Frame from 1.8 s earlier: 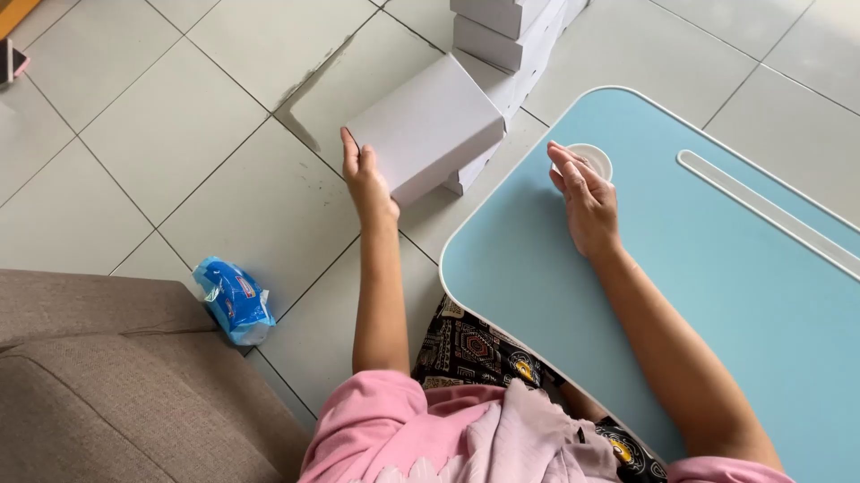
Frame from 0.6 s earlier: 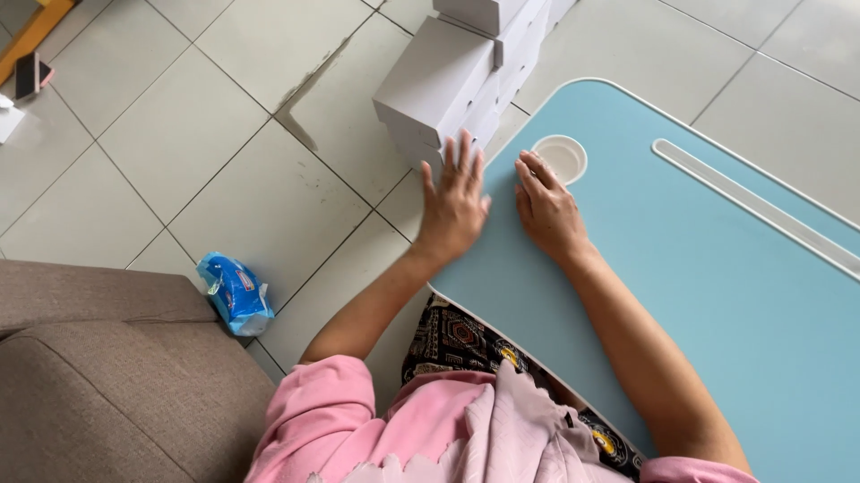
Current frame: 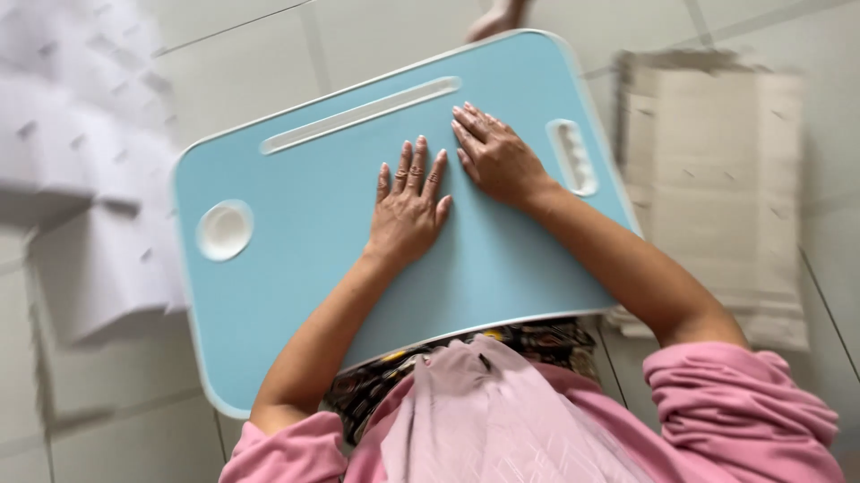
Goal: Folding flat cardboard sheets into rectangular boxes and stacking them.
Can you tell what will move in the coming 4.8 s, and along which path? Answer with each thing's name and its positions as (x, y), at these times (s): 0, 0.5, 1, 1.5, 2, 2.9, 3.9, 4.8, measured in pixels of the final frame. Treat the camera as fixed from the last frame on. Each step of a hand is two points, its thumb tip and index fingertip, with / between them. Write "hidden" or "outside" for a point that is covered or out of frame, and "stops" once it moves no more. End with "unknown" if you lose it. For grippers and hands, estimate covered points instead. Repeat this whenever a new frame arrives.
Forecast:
die-cut cardboard box sheet: (709, 181) (709, 181) outside outside outside (473, 215) (488, 209) (494, 199)
left hand: (449, 199)/(443, 155) (664, 271)/(703, 230) unknown
right hand: (458, 151)/(452, 121) (719, 236)/(763, 227) (690, 256)/(756, 244) (777, 273)/(766, 282) outside/(840, 215) (543, 346)/(548, 281) (605, 274)/(624, 241) (500, 321)/(530, 263)

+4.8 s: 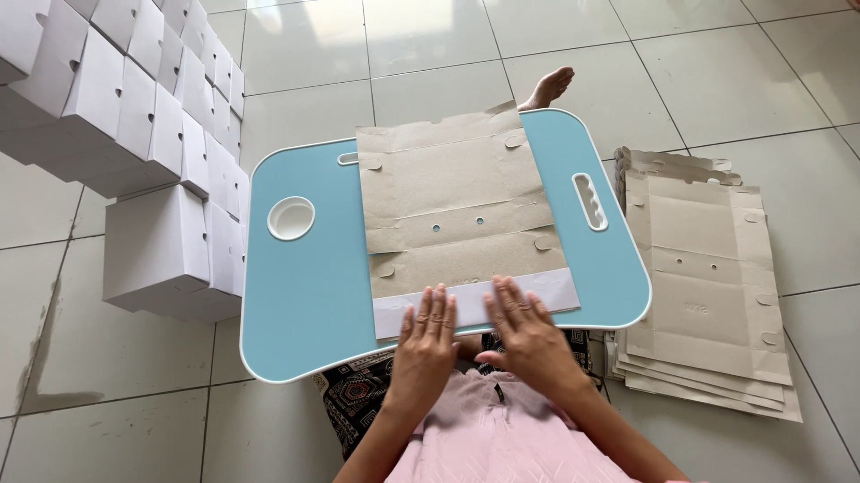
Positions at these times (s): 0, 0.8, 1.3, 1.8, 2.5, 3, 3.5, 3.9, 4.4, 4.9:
die-cut cardboard box sheet: (460, 225) (460, 241) (464, 223) (453, 209) (445, 207) (444, 204) (446, 198) (450, 198) stops
left hand: (448, 337)/(448, 297) (407, 353)/(409, 335) (392, 266)/(381, 232) (452, 231)/(456, 198) (501, 263)/(500, 214) (501, 263)/(504, 215) (501, 252)/(503, 208) (500, 249)/(503, 207) (457, 205)/(456, 176) (434, 198)/(418, 167)
right hand: (480, 353)/(491, 291) (555, 335)/(548, 309) (574, 215)/(574, 191) (534, 188)/(539, 155) (472, 151)/(461, 135) (453, 146)/(456, 126) (446, 138)/(455, 127) (451, 121)/(469, 129) (458, 157)/(461, 157) (430, 178)/(426, 157)

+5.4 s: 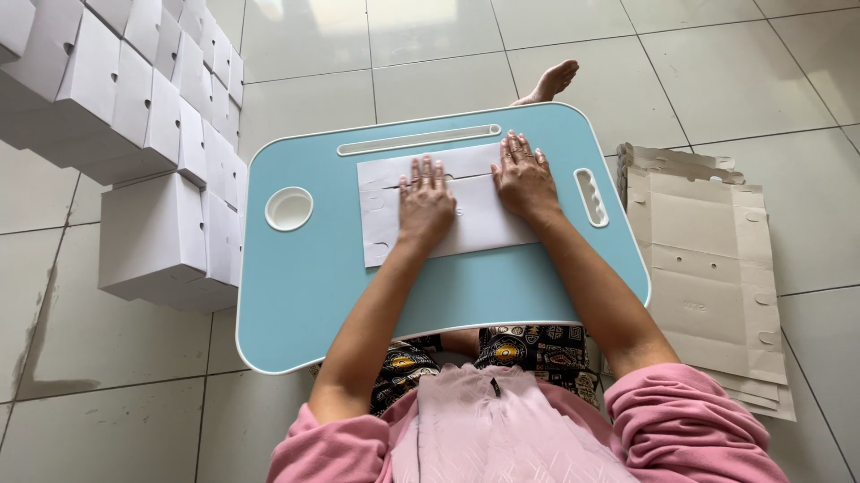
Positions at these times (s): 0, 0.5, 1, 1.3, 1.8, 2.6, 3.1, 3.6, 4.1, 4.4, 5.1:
left hand: (449, 195)/(439, 163) (422, 179)/(409, 154) (392, 182)/(378, 157) (392, 184)/(378, 158) (479, 194)/(470, 165) (393, 182)/(376, 156) (434, 201)/(424, 172) (400, 186)/(383, 161) (431, 197)/(418, 168) (418, 191)/(403, 165) (416, 191)/(401, 164)
right hand: (491, 167)/(504, 142) (493, 164)/(500, 140) (406, 190)/(404, 164) (455, 169)/(462, 142) (486, 165)/(494, 139) (422, 211)/(414, 185) (450, 185)/(448, 161) (455, 183)/(450, 159) (455, 185)/(449, 161) (440, 206)/(428, 182) (457, 185)/(461, 157)

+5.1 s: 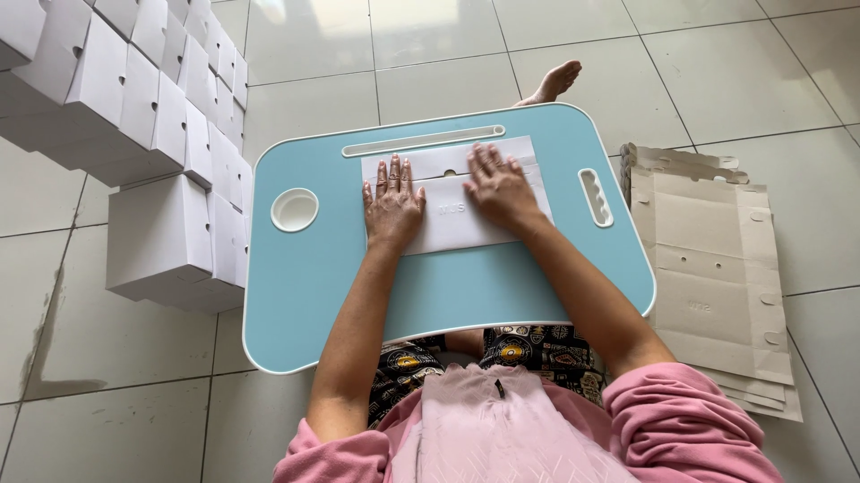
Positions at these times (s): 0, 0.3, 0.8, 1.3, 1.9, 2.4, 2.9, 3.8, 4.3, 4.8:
die-cut cardboard box sheet: (456, 196) (454, 193) (452, 188) (450, 193) (452, 198) (448, 220) (456, 233) stops
left hand: (421, 190)/(406, 164) (419, 189)/(402, 163) (398, 179)/(379, 152) (410, 181)/(411, 180) (423, 180)/(416, 172) (426, 273)/(432, 269) (456, 329)/(456, 309) (408, 345)/(358, 296) (389, 353)/(378, 330) (393, 340)/(395, 325)
right hand: (462, 184)/(466, 157) (436, 206)/(433, 177) (487, 158)/(498, 135) (474, 166)/(486, 164) (472, 169)/(489, 166) (523, 249)/(519, 249) (494, 330)/(494, 307) (548, 307)/(565, 268) (567, 319)/(583, 264) (567, 313)/(572, 291)

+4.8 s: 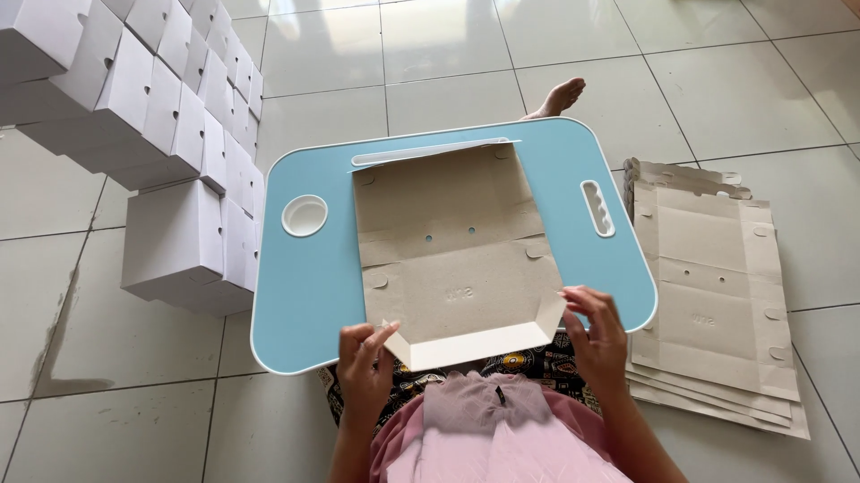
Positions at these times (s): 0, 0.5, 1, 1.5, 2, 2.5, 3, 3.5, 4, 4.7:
die-cut cardboard box sheet: (451, 237) (444, 235) (448, 225) (443, 222) (445, 222) (443, 222) (444, 222) (453, 225) stops
left hand: (392, 338)/(394, 322) (442, 355)/(450, 338) (451, 362)/(497, 313) (454, 353)/(493, 306) (459, 354)/(503, 306) (340, 275)/(338, 246) (409, 246)/(399, 210) (492, 262)/(488, 226) (496, 267)/(491, 232) (376, 172)/(356, 140)
right hand: (562, 314)/(567, 292) (520, 340)/(510, 328) (506, 348)/(498, 332) (545, 230)/(543, 201) (498, 226)/(495, 198) (467, 256)/(474, 212) (467, 257)/(470, 213) (511, 194)/(510, 171) (493, 149)/(481, 135) (473, 151)/(467, 135)

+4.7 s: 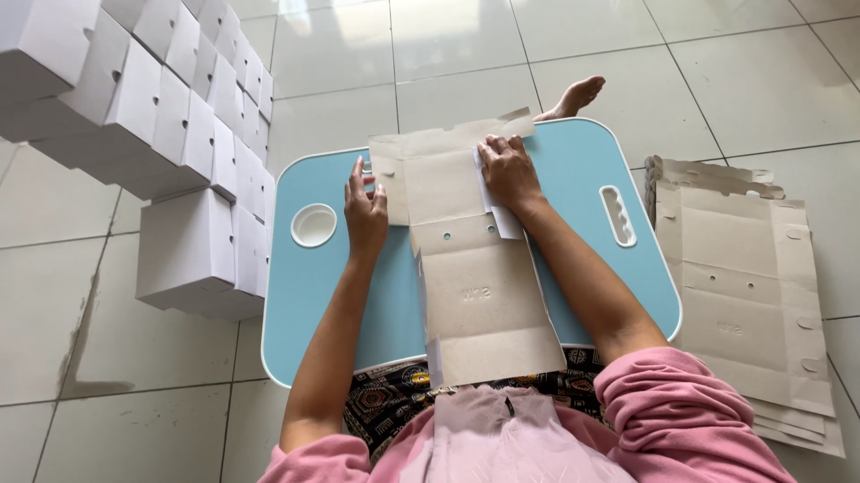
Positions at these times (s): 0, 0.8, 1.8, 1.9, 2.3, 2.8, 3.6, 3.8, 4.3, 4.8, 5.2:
die-cut cardboard box sheet: (468, 241) (473, 239) (465, 245) (466, 245) (466, 243) (465, 239) (465, 258) (467, 258) (458, 270) (456, 261) (454, 264)
left hand: (381, 188)/(360, 156) (434, 188)/(405, 131) (469, 335)/(453, 290) (474, 332)/(456, 290) (442, 368)/(429, 329) (464, 377)/(448, 344) (413, 351)/(411, 348) (398, 351)/(390, 324) (508, 390)/(506, 354) (501, 378)/(501, 349) (501, 377)/(504, 352)
right hand: (483, 161)/(477, 144) (486, 157)/(504, 105) (507, 334)/(513, 282) (500, 338)/(508, 290) (548, 390)/(556, 318) (531, 371)/(532, 338) (551, 341)/(550, 334) (552, 339)/(557, 346) (515, 353)/(514, 353) (530, 361)/(528, 346) (518, 362)/(525, 330)

